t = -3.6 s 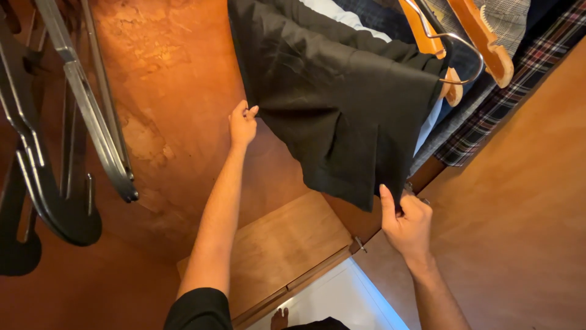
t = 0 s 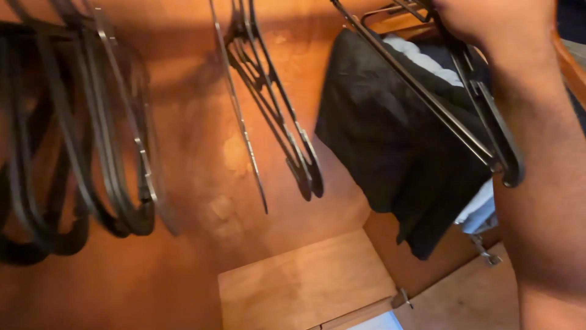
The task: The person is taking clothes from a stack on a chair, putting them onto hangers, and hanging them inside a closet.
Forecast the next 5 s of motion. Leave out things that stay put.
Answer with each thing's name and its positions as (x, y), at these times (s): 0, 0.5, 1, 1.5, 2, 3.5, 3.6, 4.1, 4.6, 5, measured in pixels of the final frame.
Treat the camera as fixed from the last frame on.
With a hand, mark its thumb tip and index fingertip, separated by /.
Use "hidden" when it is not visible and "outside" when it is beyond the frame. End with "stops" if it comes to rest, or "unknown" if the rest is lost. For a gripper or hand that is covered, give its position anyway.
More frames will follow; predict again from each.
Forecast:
black plastic hanger: hidden (471, 180) (492, 324) outside outside outside outside outside outside outside

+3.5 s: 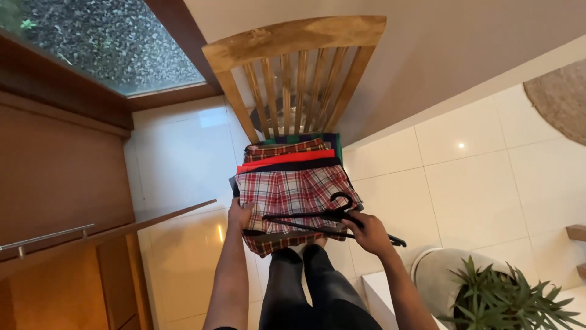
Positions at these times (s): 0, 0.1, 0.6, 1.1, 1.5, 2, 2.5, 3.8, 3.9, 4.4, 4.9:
black plastic hanger: (331, 218) (333, 218) (342, 194) (328, 214) (334, 221) (339, 228) (383, 213) (333, 240) (335, 246) (331, 251) (306, 267)
red and white plaid skirt: (295, 192) (294, 193) (300, 206) (295, 197) (298, 194) (318, 228) (303, 240) (296, 268) (297, 265) (300, 263) (286, 269)
left hand: (258, 201)/(241, 195) (260, 199)/(247, 198) (278, 183)/(272, 185) (272, 213)/(254, 197) (265, 208)/(262, 201) (317, 233)/(320, 227) (304, 242)/(305, 234) (253, 259)/(254, 242) (246, 251)/(248, 237) (243, 252)/(239, 246) (238, 255)/(243, 246)
right hand: (342, 220)/(347, 223) (343, 219)/(349, 225) (338, 212)/(350, 213) (322, 239)/(337, 243) (337, 250)/(345, 250) (324, 257)/(350, 237) (349, 239)/(362, 227) (364, 255)/(341, 233) (367, 261)/(339, 242) (349, 258)/(338, 251) (343, 283)/(312, 249)

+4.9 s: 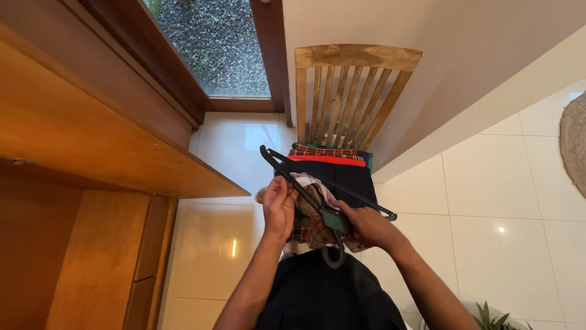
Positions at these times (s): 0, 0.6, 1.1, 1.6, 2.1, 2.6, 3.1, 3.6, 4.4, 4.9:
black plastic hanger: (330, 213) (331, 209) (331, 210) (335, 216) (342, 213) (342, 211) (329, 224) (331, 218) (350, 185) (353, 190)
red and white plaid skirt: (313, 211) (322, 227) (327, 224) (328, 229) (334, 230) (320, 226) (315, 207) (310, 195) (339, 204) (346, 198)
left hand: (284, 183)/(288, 180) (308, 193)/(297, 176) (286, 196)/(281, 199) (318, 191)/(319, 185) (334, 241)/(329, 220) (331, 210)/(340, 208) (331, 187)/(340, 181) (314, 163)/(309, 154) (312, 187)/(319, 176) (307, 184)/(311, 178)
right hand: (356, 233)/(337, 200) (365, 231)/(340, 209) (357, 225)/(345, 220) (358, 227)/(340, 223) (364, 228)/(358, 228) (348, 221)/(345, 208) (347, 215)/(338, 212) (346, 226)/(343, 207) (374, 190)/(373, 192) (383, 190)/(382, 172)

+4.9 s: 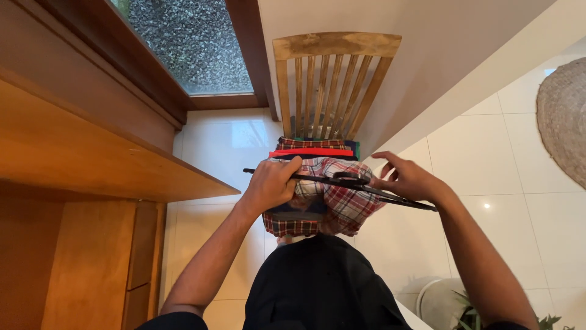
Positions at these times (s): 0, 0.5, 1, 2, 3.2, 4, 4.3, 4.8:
black plastic hanger: (341, 182) (335, 181) (330, 174) (324, 157) (321, 159) (324, 159) (325, 164) (326, 178)
red and white plaid skirt: (334, 191) (330, 189) (345, 172) (340, 175) (337, 183) (329, 187) (332, 183) (338, 187)
left hand: (294, 179)/(298, 173) (304, 189)/(298, 175) (289, 175)/(291, 169) (283, 163)/(272, 161) (293, 170)/(279, 155) (278, 169)/(280, 158) (270, 168)/(285, 159) (275, 175)/(293, 175)
right hand: (370, 179)/(369, 162) (354, 177)/(338, 157) (376, 137)/(372, 125) (376, 158)/(368, 139) (365, 171)/(367, 158) (362, 172)/(365, 160) (368, 175)/(364, 170) (373, 164)/(376, 166)

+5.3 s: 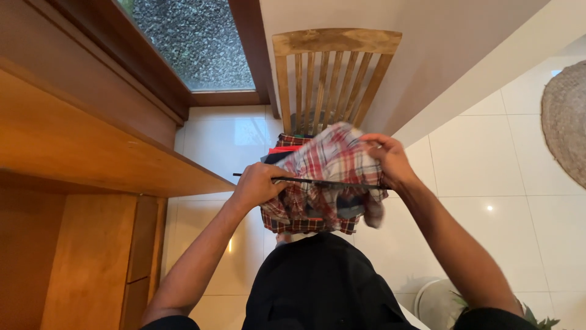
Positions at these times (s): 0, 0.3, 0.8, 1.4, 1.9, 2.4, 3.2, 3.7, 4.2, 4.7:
black plastic hanger: (322, 182) (317, 179) (317, 168) (313, 151) (312, 158) (321, 182) (319, 173) (335, 146) (342, 138) (357, 126)
red and white plaid skirt: (331, 171) (334, 182) (328, 181) (337, 178) (340, 160) (335, 198) (325, 190) (336, 178) (333, 185) (350, 168)
left hand: (285, 184)/(291, 176) (285, 179)/(284, 163) (271, 174)/(283, 167) (284, 165)/(280, 159) (280, 170)/(277, 167) (283, 174)/(291, 172) (274, 171)/(285, 167) (273, 159)/(279, 145) (275, 157)/(281, 149) (278, 135)/(272, 138)
right hand: (364, 157)/(356, 143) (386, 151)/(382, 146) (365, 179)/(372, 163) (382, 170)/(383, 188) (401, 194)/(397, 186) (369, 166)/(368, 160) (354, 179)/(355, 162) (382, 171)/(381, 156) (383, 166)/(387, 148) (403, 151)/(410, 137)

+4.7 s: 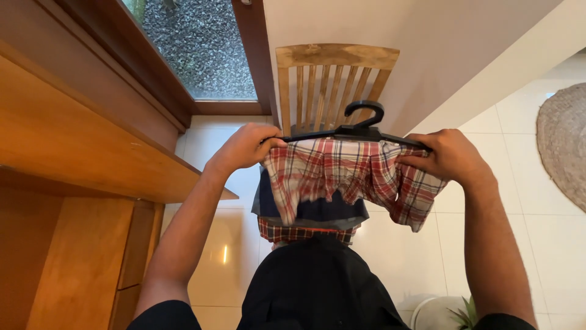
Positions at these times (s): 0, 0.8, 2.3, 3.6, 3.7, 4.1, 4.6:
black plastic hanger: (355, 135) (364, 147) (259, 145) (311, 227) (313, 234) (301, 241) (279, 139)
red and white plaid skirt: (348, 176) (362, 193) (268, 190) (327, 277) (323, 280) (311, 275) (289, 189)
left hand: (278, 141)/(273, 144) (301, 170)/(277, 174) (184, 177)/(181, 173) (231, 275)/(214, 272) (230, 280)/(216, 278) (233, 278)/(205, 269) (205, 168)/(180, 171)
right hand: (399, 161)/(406, 147) (410, 172)/(412, 157) (321, 166)/(325, 146) (390, 250)/(397, 231) (389, 255)/(398, 235) (383, 252)/(386, 235) (352, 165)/(353, 149)

